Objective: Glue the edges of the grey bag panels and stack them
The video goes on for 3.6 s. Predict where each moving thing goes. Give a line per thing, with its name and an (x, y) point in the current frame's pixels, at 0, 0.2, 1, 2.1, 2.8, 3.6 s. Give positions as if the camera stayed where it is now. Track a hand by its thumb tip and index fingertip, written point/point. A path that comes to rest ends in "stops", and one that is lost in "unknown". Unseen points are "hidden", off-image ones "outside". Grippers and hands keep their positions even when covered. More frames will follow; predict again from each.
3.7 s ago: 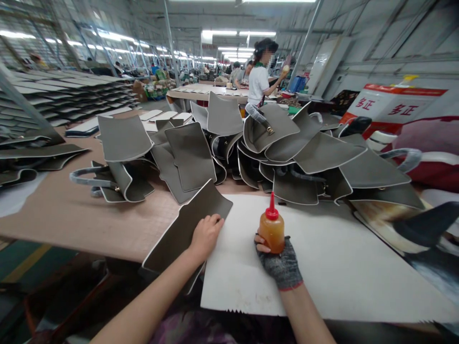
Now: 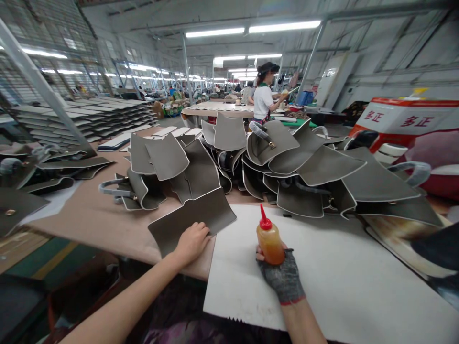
glue bottle with red nozzle: (270, 240) (269, 240) (288, 242) (260, 226) (256, 246) (242, 276)
grey bag panel: (192, 221) (192, 221) (197, 228) (197, 230) stops
left hand: (210, 237)/(209, 236) (209, 235)/(207, 239) (223, 237)/(225, 235) (224, 227)/(226, 229) stops
right hand: (279, 241)/(270, 238) (278, 242)/(268, 239) (301, 234)/(294, 229) (271, 220)/(273, 218) (267, 235)/(267, 236) (255, 259)/(254, 261)

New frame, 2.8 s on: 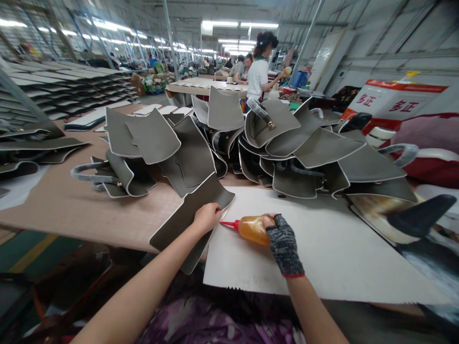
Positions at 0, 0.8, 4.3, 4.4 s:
glue bottle with red nozzle: (254, 228) (242, 258) hidden hidden
grey bag panel: (192, 217) (191, 217) hidden (59, 171)
grey bag panel: hidden hidden outside (66, 255)
left hand: (221, 212)/(222, 213) (221, 212)/(222, 213) outside (96, 150)/(107, 156)
right hand: (266, 217)/(265, 218) (254, 241)/(253, 243) unknown

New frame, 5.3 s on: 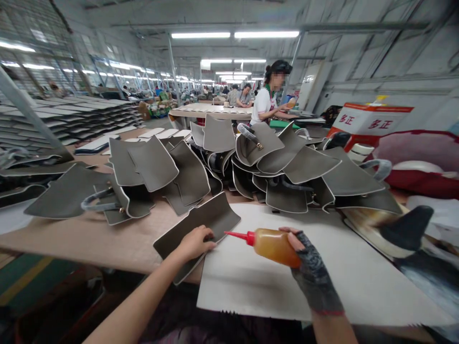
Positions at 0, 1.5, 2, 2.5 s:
glue bottle with red nozzle: (274, 246) (259, 238) (252, 254) (241, 270)
left hand: (215, 246)/(213, 239) (214, 236)/(218, 236) stops
right hand: (291, 237)/(284, 232) (270, 228)/(270, 229) (264, 241)/(263, 242) (252, 253)/(252, 257)

